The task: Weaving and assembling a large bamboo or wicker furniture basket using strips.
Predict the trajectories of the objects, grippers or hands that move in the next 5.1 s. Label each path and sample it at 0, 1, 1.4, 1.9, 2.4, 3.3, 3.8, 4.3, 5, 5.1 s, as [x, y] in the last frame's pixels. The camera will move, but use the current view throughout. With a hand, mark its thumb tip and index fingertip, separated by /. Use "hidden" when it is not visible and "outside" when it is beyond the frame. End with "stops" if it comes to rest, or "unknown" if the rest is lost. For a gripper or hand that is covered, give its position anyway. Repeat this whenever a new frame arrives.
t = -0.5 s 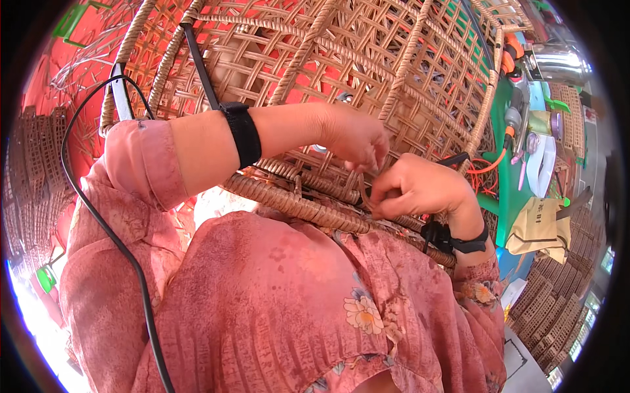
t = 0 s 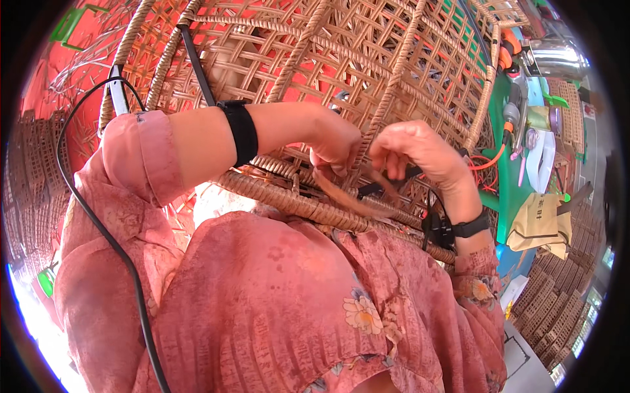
flat tan wicker strip: [345, 199] [348, 175] [353, 176] [340, 205] [338, 203] [361, 200] [371, 170] [363, 194] [318, 197] [315, 195]
left hand: [341, 177]/[332, 177] [329, 160]/[334, 159] [329, 160]/[328, 152] [335, 162]/[335, 157] [330, 163]/[327, 150] [359, 173]/[350, 167] [333, 179]/[330, 174] [324, 173]/[328, 167] [330, 169]/[333, 163] [331, 170]/[335, 165]
right hand: [381, 153]/[376, 164] [360, 167]/[367, 172] [359, 173]/[360, 168] [361, 180]/[358, 177] [355, 182]/[358, 181] [375, 217]/[377, 211] [364, 166]/[369, 178] [358, 170]/[355, 167] [362, 186]/[361, 185] [361, 186]/[361, 186]

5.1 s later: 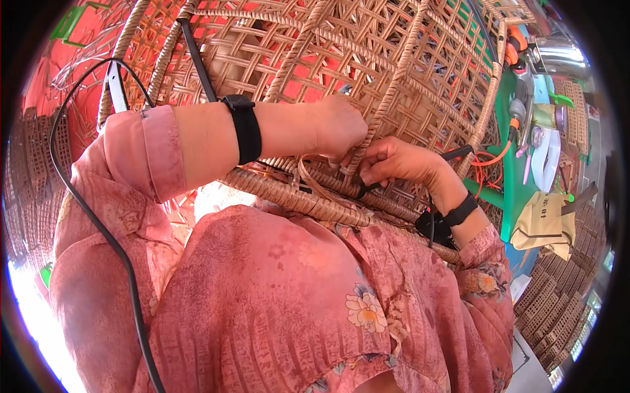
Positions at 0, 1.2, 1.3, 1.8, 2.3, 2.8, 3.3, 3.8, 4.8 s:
flat tan wicker strip: [317, 189] [332, 192] [333, 193] [335, 198] [340, 199] [341, 197] [219, 183] [220, 176] [422, 158]
left hand: [333, 164]/[338, 159] [362, 148]/[348, 149] [361, 153]/[345, 155] [360, 167]/[347, 170] [362, 173]/[348, 166] [361, 170]/[349, 168] [370, 169]/[356, 169] [354, 154]/[347, 148] [358, 185]/[359, 181]
right hand: [365, 181]/[364, 181] [360, 181]/[370, 181] [361, 182]/[372, 181] [368, 182]/[372, 176] [368, 186]/[374, 182] [371, 182]/[373, 177] [374, 188]/[378, 181] [375, 181]/[380, 178] [463, 101]/[461, 96]

